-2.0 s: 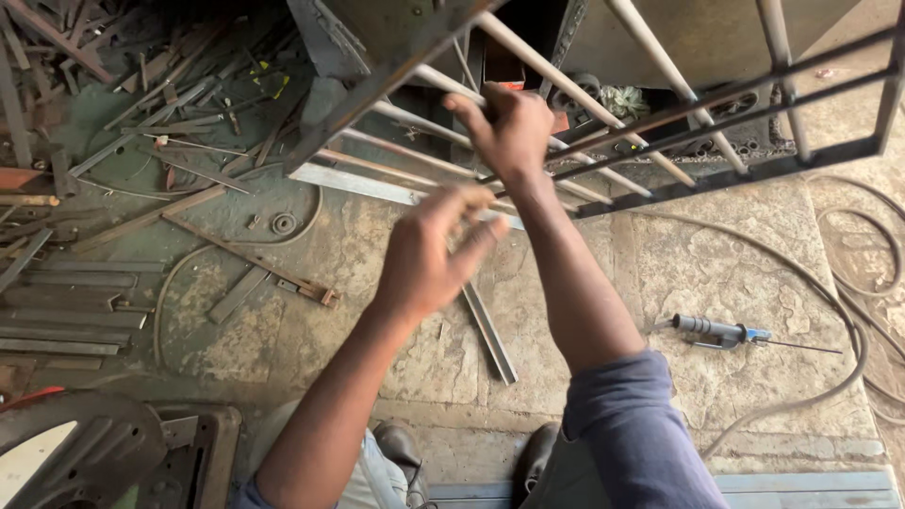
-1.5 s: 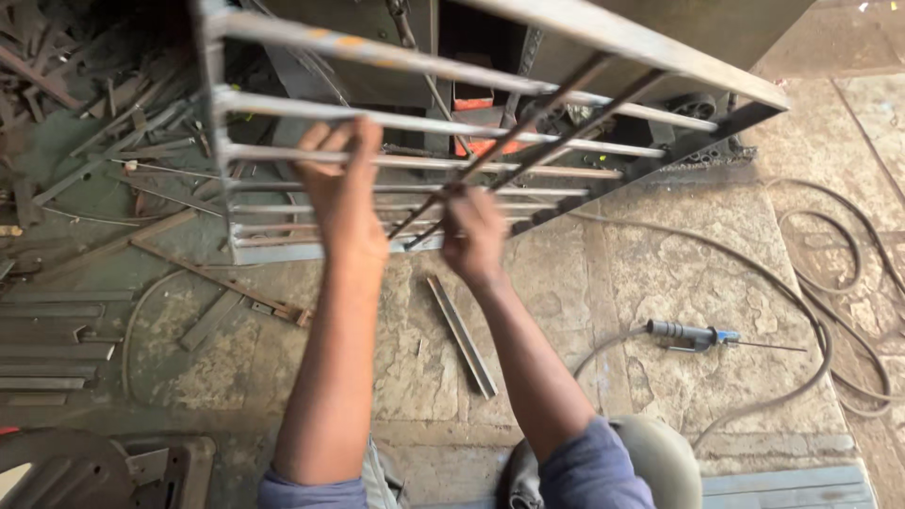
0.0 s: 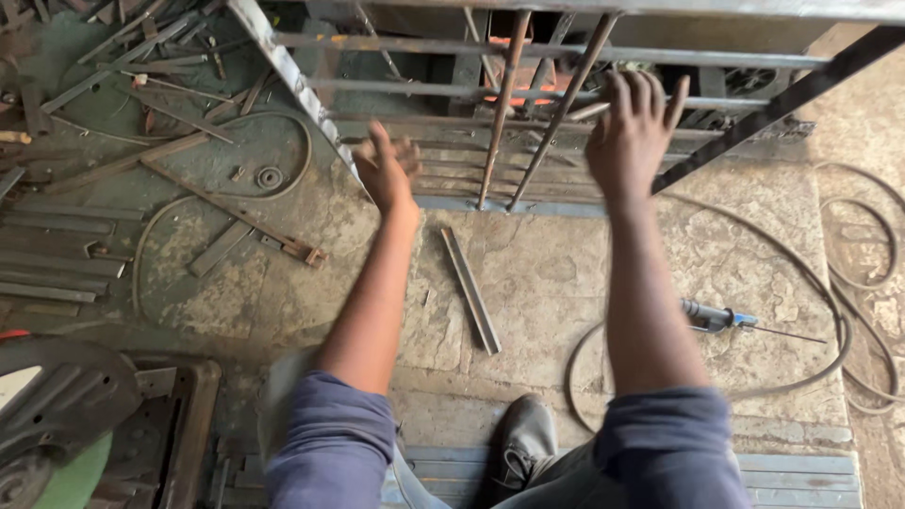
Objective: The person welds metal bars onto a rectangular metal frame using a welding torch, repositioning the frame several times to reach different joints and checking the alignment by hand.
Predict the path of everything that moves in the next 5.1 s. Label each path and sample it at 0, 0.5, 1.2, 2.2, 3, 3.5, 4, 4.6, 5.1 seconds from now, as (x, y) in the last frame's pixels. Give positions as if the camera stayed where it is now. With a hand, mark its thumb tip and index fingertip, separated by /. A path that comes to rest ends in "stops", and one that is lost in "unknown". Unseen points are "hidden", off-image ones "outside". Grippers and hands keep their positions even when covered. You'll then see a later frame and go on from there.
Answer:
rectangular metal frame with bars: (530, 106) (528, 115) (522, 112) (517, 98) (462, 129) (426, 141) (438, 131) (535, 102) (562, 118)
short angle iron bar: (470, 290) (472, 282) (443, 265) (426, 143) hidden hidden hidden (439, 123) (439, 123)
blue and grey welding torch: (714, 318) (714, 318) (714, 318) (714, 318) hidden hidden hidden (716, 296) (736, 317)
left hand: (379, 136)/(384, 140) (489, 318)/(474, 315) (458, 304)/(446, 318) (436, 191)/(415, 193) (466, 154)/(454, 137) unknown
right hand: (610, 109)/(612, 78) (616, 85)/(618, 61) (603, 93)/(613, 40) (580, 105)/(588, 71) (461, 179)/(471, 154) (452, 198)/(464, 167) (497, 182)/(530, 155) (678, 273)/(719, 301) (683, 290)/(713, 297)

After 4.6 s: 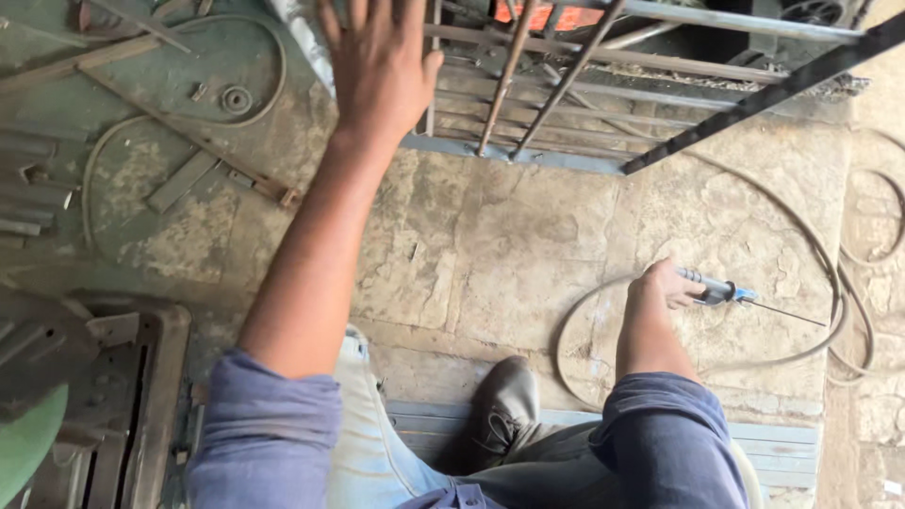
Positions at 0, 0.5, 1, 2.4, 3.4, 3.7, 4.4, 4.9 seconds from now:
rectangular metal frame with bars: (566, 71) (591, 91) (555, 80) (551, 61) (563, 73) (560, 66) (550, 66) (547, 70)
blue and grey welding torch: (710, 288) (721, 310) (697, 267) (438, 193) (411, 205) (408, 201) (408, 199) (405, 190)
right hand: (671, 254)/(706, 285) (672, 271)/(699, 280) (670, 260)/(664, 254) (432, 204)/(449, 186) (416, 200)/(407, 201) (411, 194)/(406, 188) (407, 196)/(404, 187) (401, 198)/(411, 183)

